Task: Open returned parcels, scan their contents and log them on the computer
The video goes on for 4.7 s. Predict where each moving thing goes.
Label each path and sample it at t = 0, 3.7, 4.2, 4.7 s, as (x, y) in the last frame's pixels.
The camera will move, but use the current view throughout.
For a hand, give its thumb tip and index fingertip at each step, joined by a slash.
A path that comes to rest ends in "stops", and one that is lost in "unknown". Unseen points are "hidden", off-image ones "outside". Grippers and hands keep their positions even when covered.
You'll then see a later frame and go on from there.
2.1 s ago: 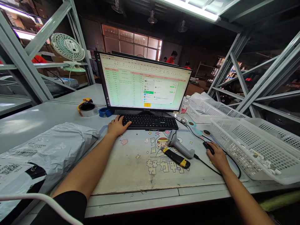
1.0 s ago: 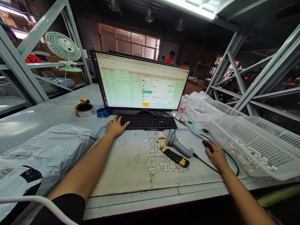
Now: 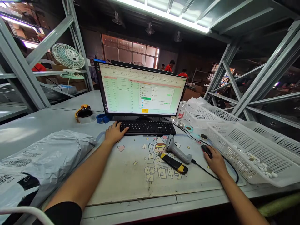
white plastic mailer with red and black print: (42, 167) (68, 202) (68, 194) (110, 179)
grey handheld barcode scanner: (177, 150) (177, 150) (176, 147) (174, 144)
black computer mouse: (207, 151) hidden (224, 201) (224, 201)
left hand: (127, 127)/(120, 123) outside (99, 205)/(105, 167) (126, 211)/(141, 179)

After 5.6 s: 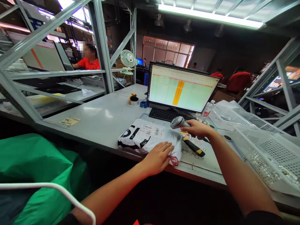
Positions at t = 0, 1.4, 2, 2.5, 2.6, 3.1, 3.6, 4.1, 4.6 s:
white plastic mailer with red and black print: (150, 139) (152, 140) (161, 131) (151, 129) (154, 130) (153, 132) (152, 131) (144, 142) (140, 144)
grey handheld barcode scanner: (182, 123) hidden (205, 141) stops
yellow and black utility knife: (194, 148) (194, 148) (192, 145) (167, 147) (156, 148) (201, 134) (193, 140) (199, 148) (199, 148)
left hand: (169, 158)/(175, 147) (142, 148)/(144, 132) (141, 125)/(143, 123) (150, 114)/(141, 119) (154, 115)/(144, 121) (155, 117)/(146, 122) (157, 125)/(152, 116) (142, 124)/(137, 128) (134, 122)/(131, 125)
right hand: (180, 129)/(184, 131) (182, 123)/(184, 121) (193, 149)/(191, 143) (170, 149)/(165, 144) (155, 150)/(151, 144) (202, 137)/(202, 133) (189, 138)/(187, 133) (142, 136)/(140, 135) (147, 144)/(154, 150)

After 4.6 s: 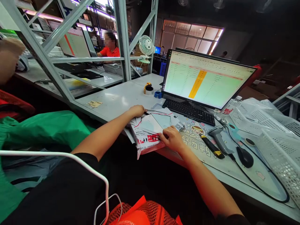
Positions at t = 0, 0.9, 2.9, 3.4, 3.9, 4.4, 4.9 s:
white plastic mailer with red and black print: (151, 133) (151, 141) hidden hidden hidden hidden hidden
grey handheld barcode scanner: (219, 139) (219, 139) (219, 139) (219, 139) (219, 139) (218, 136) (223, 129)
light blue Beauty box: (144, 128) (144, 128) (141, 165) (161, 135) (160, 129) (176, 137) (182, 142)
light blue box with open flap: (162, 121) (162, 121) (155, 124) (159, 109) (155, 109) (156, 113) (156, 113)
left hand: (147, 111)/(144, 113) (152, 113)/(151, 114) (138, 128)/(139, 123) (148, 117)/(148, 117) (150, 112)/(139, 110) (178, 148)/(180, 141) (174, 157)/(175, 143)
right hand: (158, 133)/(165, 140) (166, 146)/(169, 149) unknown

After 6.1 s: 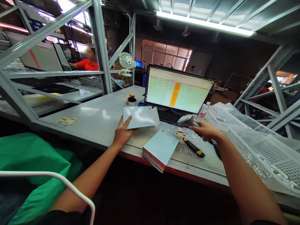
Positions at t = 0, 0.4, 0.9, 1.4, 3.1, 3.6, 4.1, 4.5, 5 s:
grey handheld barcode scanner: (188, 121) (186, 115) (195, 119) (198, 135) (203, 139) stops
light blue Beauty box: (161, 149) (161, 149) (161, 149) (161, 149) (156, 148) (156, 148) (154, 148) (137, 164) outside
light blue box with open flap: (140, 117) (152, 120) (157, 126) (167, 137) (156, 133) (156, 133) (156, 133) (163, 167) outside
left hand: (136, 127)/(132, 116) (147, 131)/(144, 118) (154, 137)/(147, 122) (165, 154)/(153, 139) (148, 146)/(141, 136) (148, 147)/(139, 133) (147, 146)/(139, 132) (147, 174)/(137, 153) outside/(224, 204)
right hand: (188, 128)/(194, 130) (187, 123)/(191, 125) (194, 126)/(195, 125) (197, 140)/(201, 136) (177, 124)/(181, 120) (176, 124)/(180, 121) (174, 124)/(168, 127) (182, 164)/(169, 151) outside

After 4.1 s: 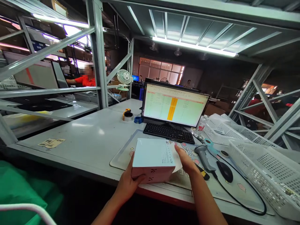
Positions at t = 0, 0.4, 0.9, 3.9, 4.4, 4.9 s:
light blue Beauty box: (152, 177) (135, 206) outside hidden hidden hidden
light blue box with open flap: (154, 156) (168, 201) outside hidden hidden hidden
grey plastic mailer: hidden hidden hidden (160, 148) (144, 154) (157, 167)
left hand: (144, 171)/(134, 153) (144, 214)/(132, 187) outside (133, 152)/(132, 149) (124, 155)/(124, 145) (166, 168)/(157, 154)
right hand: (174, 143)/(167, 146) (188, 200)/(170, 177) outside (184, 169)/(185, 155) unknown

